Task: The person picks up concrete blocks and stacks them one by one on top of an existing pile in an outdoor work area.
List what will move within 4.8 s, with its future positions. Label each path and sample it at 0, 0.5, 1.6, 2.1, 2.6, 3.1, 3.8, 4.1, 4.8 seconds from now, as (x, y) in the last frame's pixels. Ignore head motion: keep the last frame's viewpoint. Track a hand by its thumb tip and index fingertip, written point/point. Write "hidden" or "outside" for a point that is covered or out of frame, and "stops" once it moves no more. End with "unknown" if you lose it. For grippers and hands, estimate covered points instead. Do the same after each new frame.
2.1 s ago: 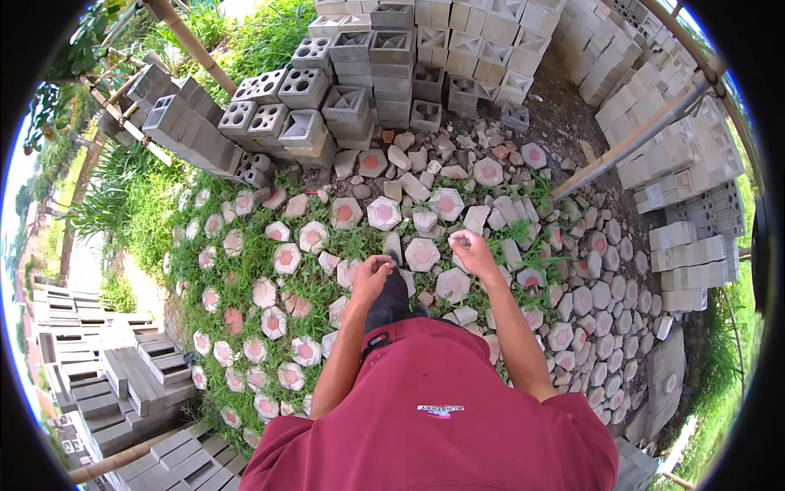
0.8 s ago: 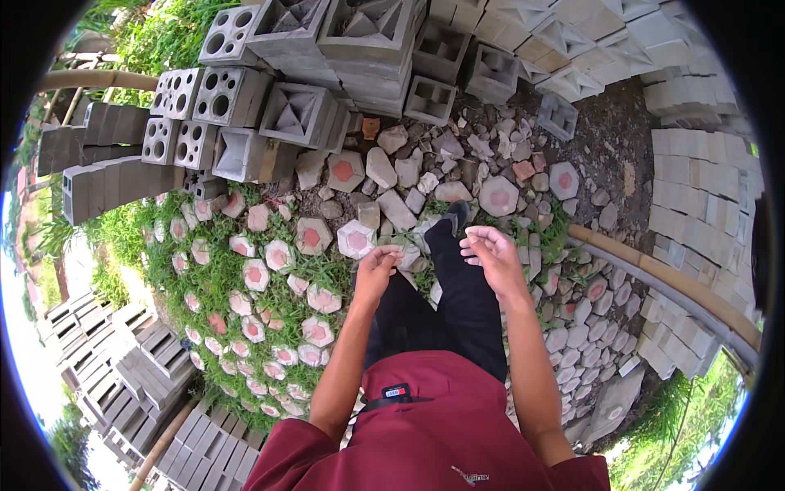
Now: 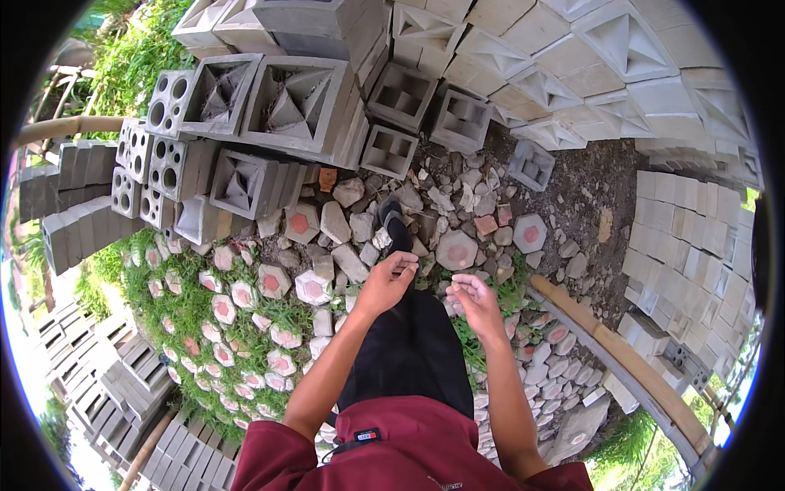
grey concrete breeze block with stepped openings: (402, 93) (402, 93) (408, 97) (422, 124) (433, 176) (380, 263) (356, 375) (326, 396) (293, 460)
left hand: (415, 267)/(416, 258) (415, 174)/(413, 168) (419, 118)/(409, 124) (425, 156)/(411, 154) (447, 207)/(431, 202) (415, 284)/(391, 281) (400, 373)/(389, 369) (370, 390)/(363, 387) (323, 449)/(324, 444)
right hand: (458, 284)/(455, 278) (461, 166)/(468, 159) (423, 83)/(426, 73) (444, 114)/(444, 109) (456, 157)/(453, 148) (396, 230)/(387, 211) (357, 346)/(347, 330) (317, 369)/(315, 359) (277, 445)/(277, 437)

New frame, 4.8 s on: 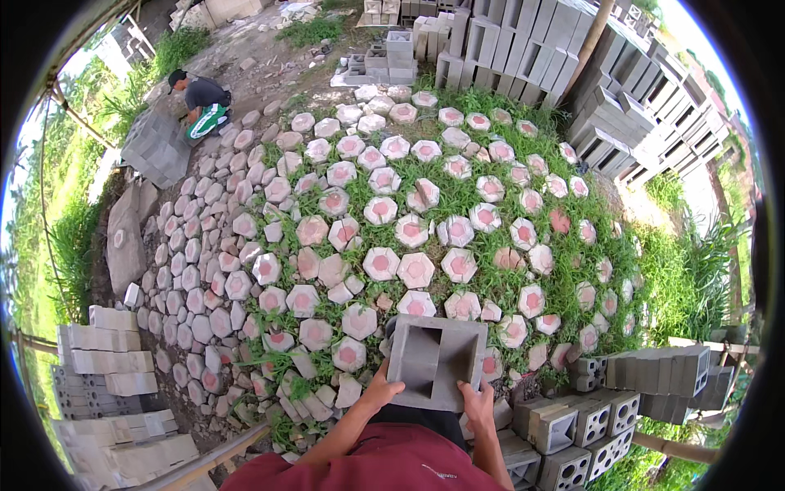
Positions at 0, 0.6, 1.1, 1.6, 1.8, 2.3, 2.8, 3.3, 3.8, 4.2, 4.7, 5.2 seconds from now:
grey concrete breeze block with stepped openings: (437, 362) (391, 215) (385, 114) (368, 81) (358, 63) (348, 41) (343, 21) (332, 18) (323, 9) (329, 2) (343, 8) (344, 29)
left hand: (402, 389)/(399, 362) (364, 253)/(353, 237) (369, 144)/(359, 139) (354, 102)/(348, 102) (343, 81)/(341, 81) (333, 53)/(332, 54) (330, 31)/(328, 34) (318, 26)/(319, 28) (310, 19)/(312, 20) (317, 8)/(318, 8) (329, 11)/(331, 14) (335, 26)/(344, 29)
right hand: (462, 386)/(462, 380) (424, 224)/(425, 225) (418, 117)/(420, 126) (394, 80)/(396, 86) (382, 64)/(384, 70) (367, 42)/(369, 48) (354, 14)/(362, 25) (343, 16)/(347, 23) (334, 6)/(338, 11) (339, 2)/(343, 7) (347, 10)/(351, 16) (339, 33)/(342, 39)

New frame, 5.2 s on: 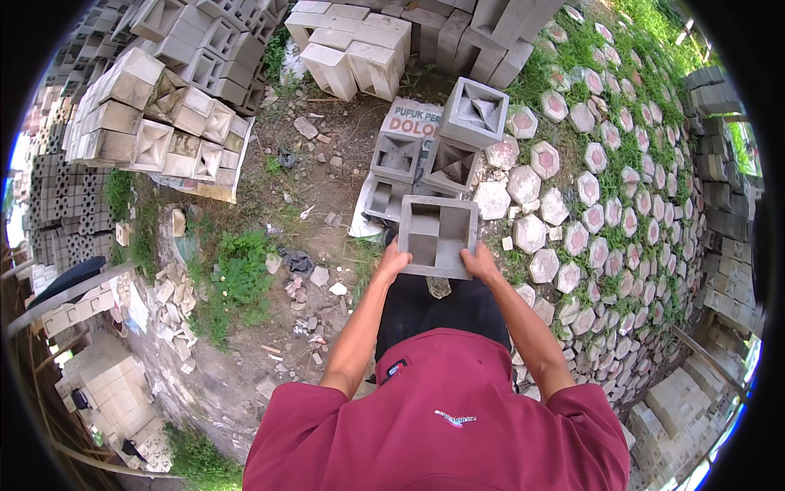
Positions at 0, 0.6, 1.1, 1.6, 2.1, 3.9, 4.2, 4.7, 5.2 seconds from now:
grey concrete breeze block with stepped openings: (438, 237) (451, 201) (450, 167) (454, 162) (450, 161) (450, 161) hidden hidden hidden
left hand: (406, 259)/(405, 234) (428, 215)/(424, 197) (428, 178)/(423, 161) (430, 172)/(424, 156) (428, 198)/(428, 190) (609, 274)/(609, 273) (647, 229)/(646, 230) (698, 194)/(696, 195) (708, 217)/(706, 217)
right hand: (460, 250)/(466, 243) (470, 214)/(475, 209) (467, 181)/(473, 178) (467, 173)/(475, 172) (491, 213)/(493, 212) (603, 328)/(599, 325) (650, 289)/(645, 288) (689, 260)/(685, 259) (713, 254)/(710, 254)

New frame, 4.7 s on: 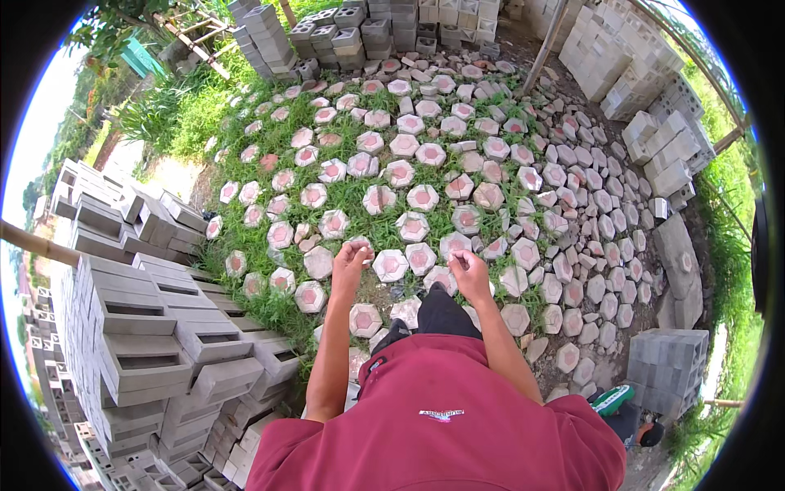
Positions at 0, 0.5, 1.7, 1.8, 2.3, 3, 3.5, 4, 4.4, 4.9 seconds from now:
left hand: (365, 250)/(368, 246) (397, 164)/(398, 164) (386, 43)/(389, 45) (386, 41)/(388, 43) (396, 16)/(397, 18) (408, 8)/(410, 10) (406, 7)/(405, 10) (405, 1)/(401, 4) outside outside
right hand: (452, 258)/(452, 258) (445, 150)/(446, 151) (429, 51)/(430, 55) (430, 50)/(431, 53) (438, 20)/(440, 23) (442, 13)/(445, 15) (422, 2)/(425, 3) outside outside outside

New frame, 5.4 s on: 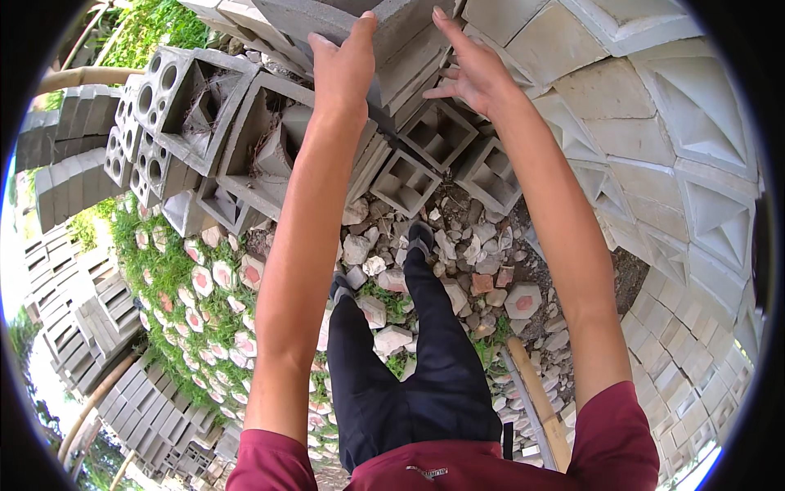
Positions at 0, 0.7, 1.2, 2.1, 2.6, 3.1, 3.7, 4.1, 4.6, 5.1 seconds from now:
light grey concrete breeze block with stepped openings: (494, 173) (494, 173) (499, 175) (496, 208) (460, 249) (364, 308) (291, 409) (286, 455) (284, 469) outside
left hand: (370, 21)/(325, 40) (469, 164)/(440, 138) (484, 175)/(465, 153) (470, 211)/(459, 178) (426, 270)/(400, 224) (342, 320)/(334, 307) (286, 423)/(290, 409) (294, 472)/(298, 452) (310, 484)/(310, 470) outside
right hand: (439, 12)/(441, 31) (525, 178)/(538, 189) (502, 189)/(528, 199) (506, 228)/(516, 220) (487, 269)/(496, 252) (395, 316)/(412, 269) (293, 412)/(278, 378) (278, 460)/(258, 433) (267, 474)/(249, 453) outside/(222, 480)

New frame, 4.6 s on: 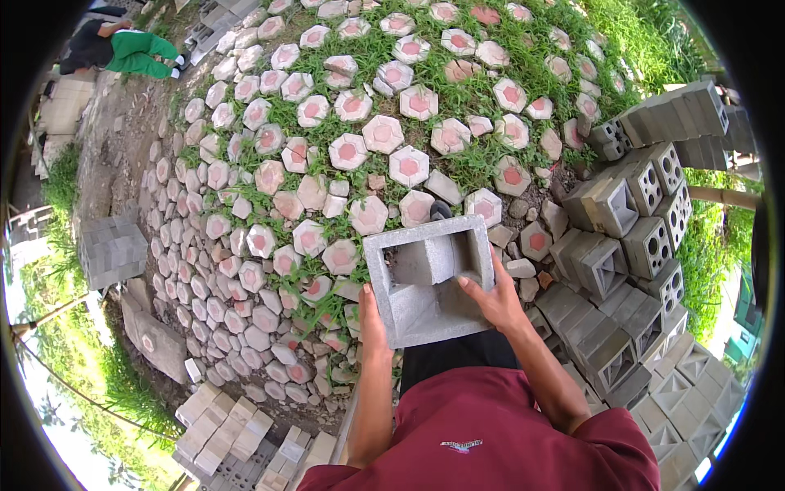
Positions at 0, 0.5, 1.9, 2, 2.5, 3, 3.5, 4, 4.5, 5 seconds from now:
light grey concrete breeze block with stepped openings: (432, 281) (342, 166) (169, 16) (163, 13) (146, 15) (136, 19) (130, 18) (129, 13) (126, 30) (134, 32)
left hand: (361, 292)/(378, 282) (309, 193)/(280, 179) (159, 32)/(143, 42) (154, 26)/(138, 39) (138, 25)/(128, 34) (128, 29)/(124, 33) (122, 28)/(119, 31) (120, 20)/(123, 23) (117, 34)/(123, 29) (125, 36)/(134, 30)
right hand: (462, 282)/(483, 242) (371, 142)/(397, 97) outside outside (150, 2)/outside (140, 7)/outside (134, 9)/(144, 1) (132, 6)/outside (126, 28)/(138, 18) (132, 30)/(145, 22)

